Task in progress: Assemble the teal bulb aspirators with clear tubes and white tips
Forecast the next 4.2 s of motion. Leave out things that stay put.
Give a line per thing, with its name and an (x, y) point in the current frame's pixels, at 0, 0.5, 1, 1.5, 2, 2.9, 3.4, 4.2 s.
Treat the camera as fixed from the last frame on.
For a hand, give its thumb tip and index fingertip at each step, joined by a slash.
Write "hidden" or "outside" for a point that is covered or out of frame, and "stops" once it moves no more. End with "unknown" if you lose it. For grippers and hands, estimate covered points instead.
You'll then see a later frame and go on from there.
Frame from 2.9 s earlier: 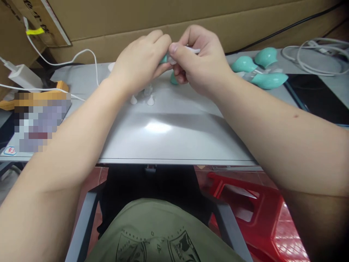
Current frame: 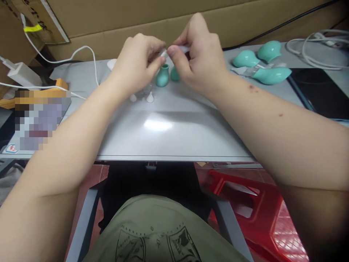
clear tube: (164, 53) (158, 61) (158, 63) (158, 60) (163, 62) stops
white nozzle tip: (183, 49) (170, 94) (166, 95) (168, 99) stops
left hand: (192, 67)/(189, 62) (161, 64)/(170, 63) (155, 70)/(158, 69) (165, 69)/(157, 65) (169, 69)/(160, 69) (168, 72)/(160, 69) (160, 71)/(158, 71) (159, 70)/(158, 70)
right hand: (163, 52)/(180, 51) (163, 108)/(167, 96) (162, 105)/(165, 98) (168, 72)/(174, 73) (169, 64)/(168, 65) (168, 68)/(169, 66) (170, 67)/(171, 65) (161, 64)/(168, 65)

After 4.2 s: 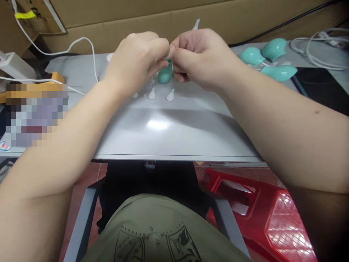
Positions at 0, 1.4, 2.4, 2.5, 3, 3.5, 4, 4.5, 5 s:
clear tube: (169, 55) (170, 58) (168, 58) (167, 56) (168, 60) (168, 61) (172, 71) (168, 74) (166, 84)
left hand: (162, 65)/(160, 65) (159, 68)/(159, 68) (166, 64)/(165, 68) (167, 65)/(164, 67) (181, 63)/(170, 67) (182, 64)/(168, 70) (180, 67)/(177, 74) (172, 73)/(162, 77) (164, 85)/(161, 89)
right hand: (164, 58)/(173, 59) (173, 65)/(173, 59) (171, 64)/(176, 61) (170, 63)/(175, 61) (174, 65)/(176, 61) (168, 63)/(174, 62) (180, 71)/(181, 65) (179, 76)/(179, 73) (180, 86)/(173, 87)

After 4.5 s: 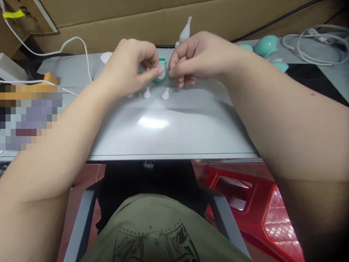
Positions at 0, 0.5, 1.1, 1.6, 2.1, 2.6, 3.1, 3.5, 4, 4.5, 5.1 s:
clear tube: (161, 73) (160, 83) stops
white nozzle tip: (165, 95) (165, 95) (163, 71) (160, 38) (158, 57) (162, 53) (164, 51) (160, 46) (160, 44) (160, 48) (159, 48)
left hand: (166, 71)/(156, 76) (159, 84)/(156, 87) (165, 94)/(165, 95) (168, 27)/(155, 35) (163, 70)/(155, 63) (163, 66)/(152, 68) (164, 61)/(153, 62) (163, 58)/(151, 59) (159, 57)/(149, 59) (156, 60)/(148, 57) (153, 61)/(147, 59)
right hand: (173, 74)/(173, 72) (175, 85)/(168, 85) (167, 69)/(168, 68) (168, 46)/(159, 36) (156, 57)/(157, 54) (162, 54)/(162, 49) (160, 50)/(164, 45) (161, 40)/(166, 40) (158, 36)/(168, 37) (169, 42)/(162, 42) (173, 47)/(163, 50)

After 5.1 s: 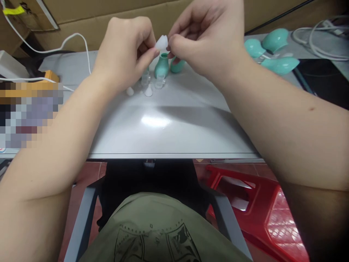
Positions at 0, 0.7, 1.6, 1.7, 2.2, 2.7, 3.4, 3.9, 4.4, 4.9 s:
white nozzle tip: (161, 44) (165, 87) (162, 92) stops
teal bulb: (177, 66) (177, 66) (179, 59) (179, 59) (199, 34) (165, 50) hidden hidden (185, 56) (185, 66)
clear tube: hidden (183, 42) (185, 39) (185, 39) (215, 11) (176, 42) (184, 38) (207, 15) (209, 16) (198, 26)
white nozzle tip: (192, 15) (192, 15) (190, 25) (191, 21) (198, 19) (209, 15) hidden (223, 4) (227, 1) outside
left hand: (155, 57)/(149, 55) (158, 90)/(159, 90) (167, 82)/(169, 86) (172, 80)/(169, 84) (167, 56)/(172, 48) (165, 66)/(168, 57) (169, 60)/(162, 65) (183, 40)/(181, 38) (189, 60)/(184, 52) (188, 56)/(183, 29)
right hand: (176, 42)/(166, 46) (177, 89)/(171, 91) (161, 43)/(169, 42) (166, 45)/(177, 44) (156, 28)/(167, 29) (167, 14)/(183, 38) (180, 17)/(185, 37) outside/(216, 4) outside/(216, 8) (201, 3)/(207, 13)

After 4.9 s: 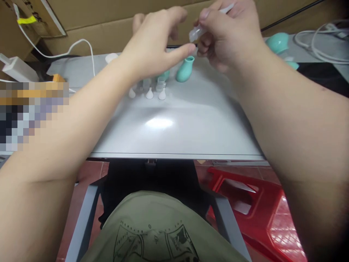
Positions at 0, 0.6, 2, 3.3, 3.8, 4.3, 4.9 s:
clear tube: (197, 33) (170, 47) (164, 33) (159, 60) stops
white nozzle tip: (225, 10) (186, 32) hidden (181, 95) stops
left hand: (188, 61)/(184, 35) (180, 57)/(181, 62) (183, 29)/(166, 42) (170, 66)/(159, 57) (174, 61)/(161, 61) (169, 59)/(163, 59) (168, 72)/(158, 59)
right hand: (200, 11)/(206, 21) (164, 45)/(179, 41) (169, 19)/(187, 27) (161, 58)/(167, 57) (165, 59)/(167, 60) (169, 59)/(171, 55) (160, 63)/(169, 59)

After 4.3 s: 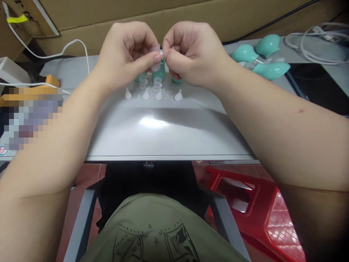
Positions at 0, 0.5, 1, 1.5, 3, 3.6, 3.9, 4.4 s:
clear tube: (158, 60) (156, 62) (163, 70) (170, 79) (175, 83) stops
white nozzle tip: (178, 96) (178, 96) (178, 96) (178, 96) (166, 35) (159, 65) (159, 65) (158, 60)
left hand: (165, 60)/(158, 59) (164, 72)/(153, 59) (171, 72)/(160, 69) (169, 80)/(170, 81) (175, 26)/(162, 35) (153, 72)/(156, 73) (155, 70)/(152, 73) (151, 68)/(153, 69)
right hand: (165, 59)/(167, 55) (155, 64)/(164, 60) (169, 65)/(177, 61) unknown

